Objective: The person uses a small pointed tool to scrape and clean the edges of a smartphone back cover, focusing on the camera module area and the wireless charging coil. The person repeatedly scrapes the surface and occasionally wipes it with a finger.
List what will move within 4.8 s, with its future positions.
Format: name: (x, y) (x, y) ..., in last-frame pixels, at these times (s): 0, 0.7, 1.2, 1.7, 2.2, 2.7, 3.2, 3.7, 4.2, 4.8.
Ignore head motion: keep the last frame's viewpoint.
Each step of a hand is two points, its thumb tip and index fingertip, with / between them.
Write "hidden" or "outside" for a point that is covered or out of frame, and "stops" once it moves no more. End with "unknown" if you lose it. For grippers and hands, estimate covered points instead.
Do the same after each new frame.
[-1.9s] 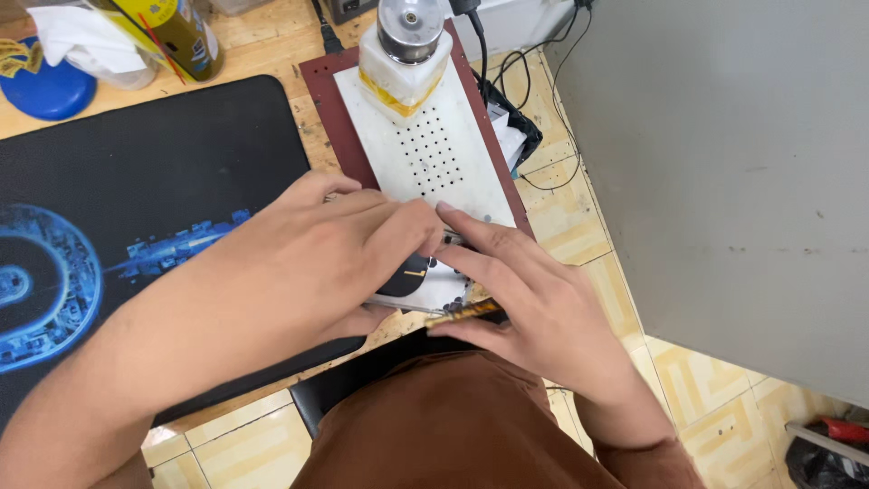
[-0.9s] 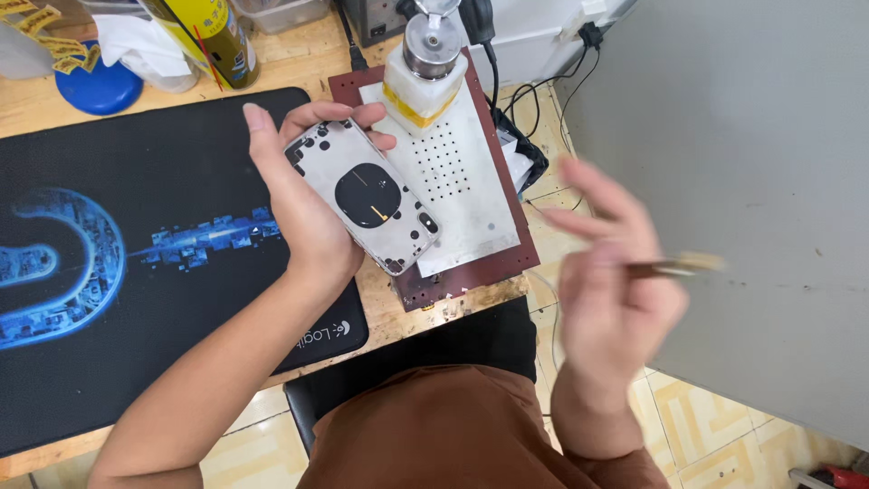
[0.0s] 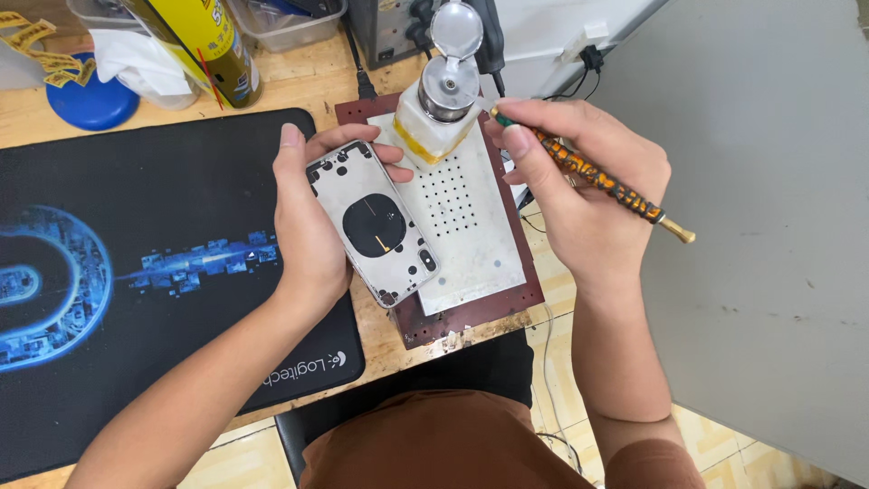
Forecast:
silver smartphone with exposed back: (371, 223) (369, 226) (371, 215) (369, 209) (363, 200) stops
craft knife with orange patterned handle: (581, 167) (608, 270) (480, 335) (474, 336) (466, 327) stops
left hand: (293, 127)/(376, 135) (357, 153)/(380, 143) (359, 149)/(382, 146) (344, 147)/(381, 152) (310, 135)/(374, 148) (309, 135)/(374, 150) stops
right hand: (513, 128)/(509, 112) (569, 239)/(553, 218) (458, 320)/(446, 305) (445, 310)/(435, 298) (438, 313)/(433, 293) (442, 311)/(435, 291) (441, 316)/(435, 295) (440, 313)/(436, 294) (438, 308)/(434, 289) (438, 304)/(436, 288)

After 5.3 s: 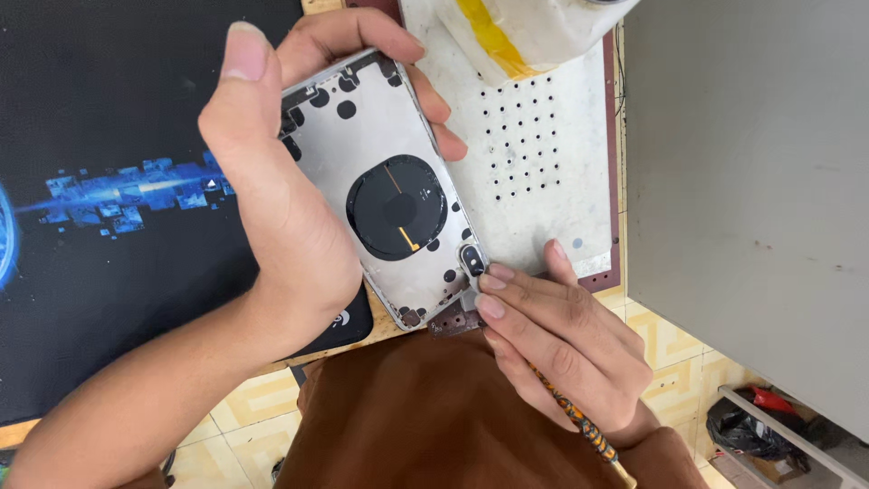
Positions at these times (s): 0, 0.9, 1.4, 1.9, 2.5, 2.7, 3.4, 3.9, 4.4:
left hand: (239, 37)/(408, 59) (231, 42)/(403, 60) (231, 41)/(403, 62) (222, 50)/(399, 61) (224, 48)/(398, 64) (223, 47)/(397, 61) (227, 54)/(402, 68) (214, 51)/(397, 64) (221, 52)/(401, 64)

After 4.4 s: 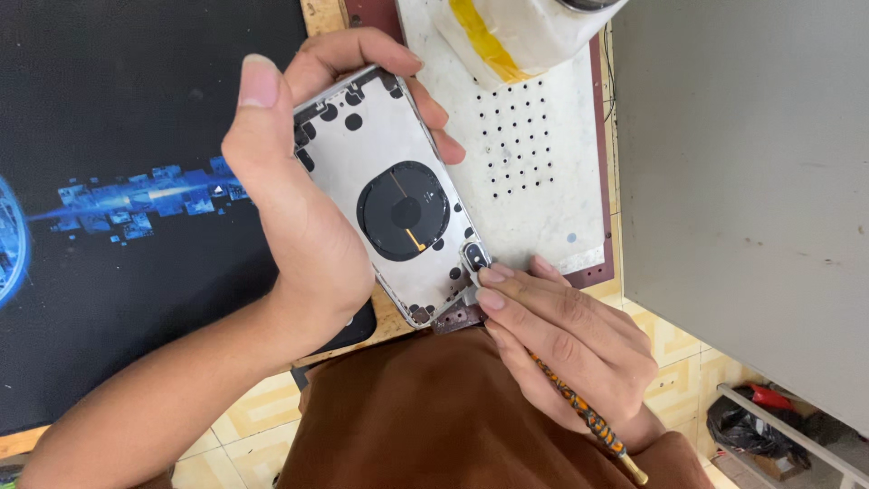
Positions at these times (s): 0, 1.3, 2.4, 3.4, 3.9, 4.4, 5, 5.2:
silver smartphone with exposed back: (391, 194) (392, 195) (395, 198) (450, 459) outside outside outside outside
craft knife with orange patterned handle: (551, 379) (547, 376) (532, 378) outside (688, 398) (719, 423) (609, 376) (622, 357)
left hand: (259, 66)/(410, 75) (260, 69)/(409, 77) (265, 74)/(409, 81) (219, 356)/(496, 271) unknown
right hand: (490, 318)/(488, 301) (491, 313)/(490, 298) (486, 309)/(486, 295) (785, 451)/(679, 425) (613, 364)/(586, 370) (629, 389)/(620, 348) (532, 355)/(525, 343) (579, 347)/(553, 344)

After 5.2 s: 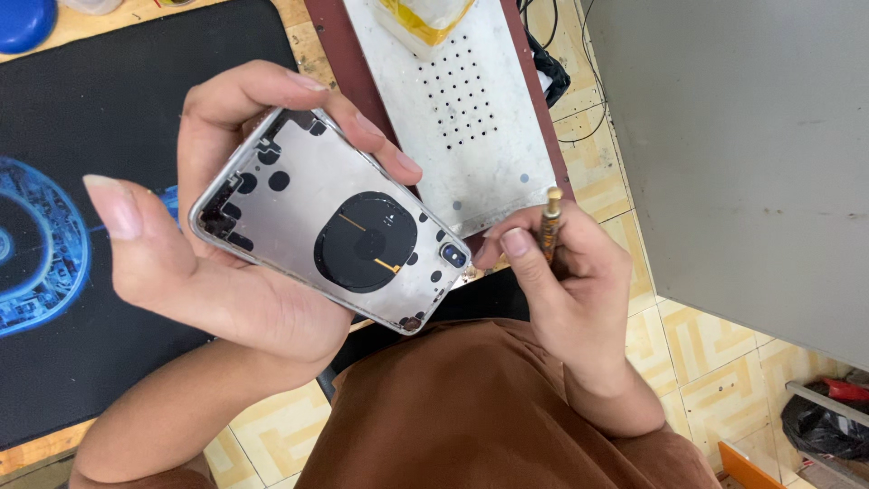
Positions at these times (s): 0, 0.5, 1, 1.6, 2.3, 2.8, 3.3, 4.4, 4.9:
silver smartphone with exposed back: (331, 223) (325, 224) (293, 236) (354, 175) (399, 188) (383, 198) (382, 186) (379, 173) (379, 172)
craft knife with orange patterned handle: (547, 238) (528, 250) (492, 240) (798, 197) (811, 119) outside (683, 21) (507, 227) (511, 234)
left hand: (113, 187)/(317, 105) (112, 241)/(289, 123) (68, 322)/(248, 152) (192, 172)/(253, 81) (410, 208)/(318, 135) (428, 254)/(312, 134) (422, 234)/(323, 143) (421, 226)/(328, 144) (421, 224)/(327, 143)
right hand: (508, 232)/(494, 242) (458, 258)/(476, 247) (449, 240)/(457, 243) (698, 163)/(747, 150) (696, 67)/(702, 29) outside outside (469, 205)/(467, 180) (467, 203)/(464, 182)

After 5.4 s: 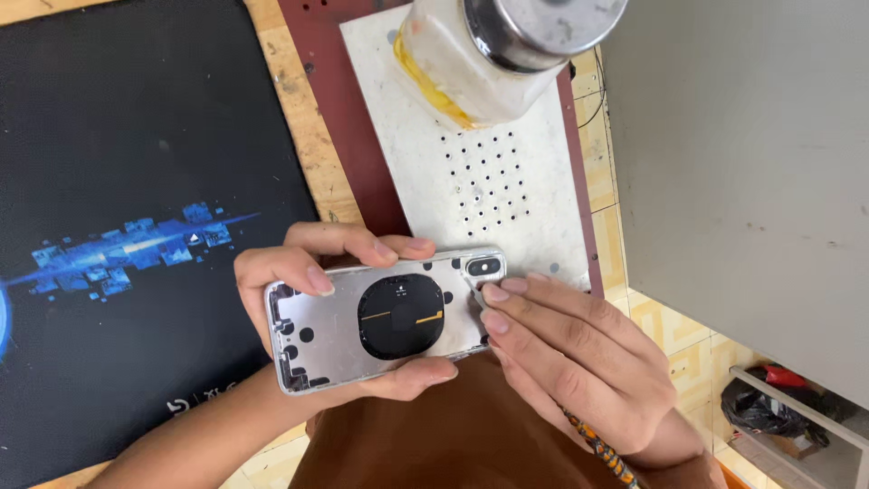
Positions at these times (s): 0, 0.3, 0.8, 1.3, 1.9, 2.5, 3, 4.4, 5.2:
silver smartphone with exposed back: (388, 319) (391, 319) (391, 325) (393, 329) (396, 329) (396, 336) (404, 343) outside (522, 437)
craft knife with orange patterned handle: (557, 403) (556, 405) (555, 419) (545, 423) (536, 424) (549, 428) (690, 434) outside (677, 385)
left hand: (446, 383)/(320, 283) (446, 385)/(321, 284) (448, 390)/(320, 291) (452, 395)/(324, 299) (465, 390)/(322, 307) (462, 400)/(327, 310) (467, 421)/(319, 321) outside outside
right hand: (498, 337)/(492, 314) (494, 337)/(489, 315) (494, 340)/(487, 321) (496, 339)/(484, 317) (488, 335)/(482, 317) (504, 348)/(485, 326) (650, 375)/(621, 342) outside (586, 398)/(580, 402)

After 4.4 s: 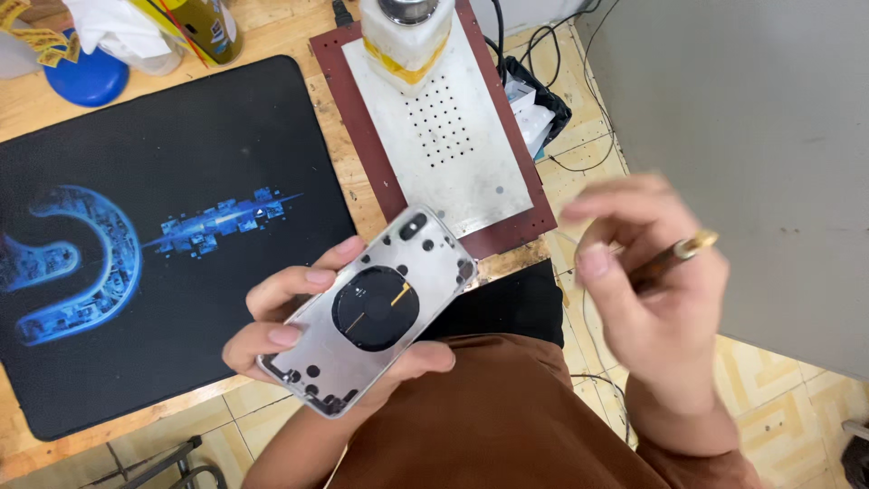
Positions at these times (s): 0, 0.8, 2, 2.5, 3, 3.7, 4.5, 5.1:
silver smartphone with exposed back: (369, 311) (456, 261) (455, 241) (451, 236) (457, 227) (461, 221) stops
craft knife with orange patterned handle: (659, 265) (554, 209) (585, 32) outside (561, 201) (505, 239) (496, 239) (496, 242)
left hand: (449, 370)/(303, 334) (454, 373)/(416, 196) (451, 274)/(463, 249) (434, 278)/(467, 253) (444, 269)/(473, 244) (442, 257)/(472, 241) (435, 260)/(468, 243) (446, 261)/(473, 239)
right hand: (581, 234)/(576, 211) (491, 222)/(497, 239) outside outside (507, 209)/(505, 185) (466, 226)/(470, 208) (465, 219)/(465, 208) (462, 220)/(460, 204)

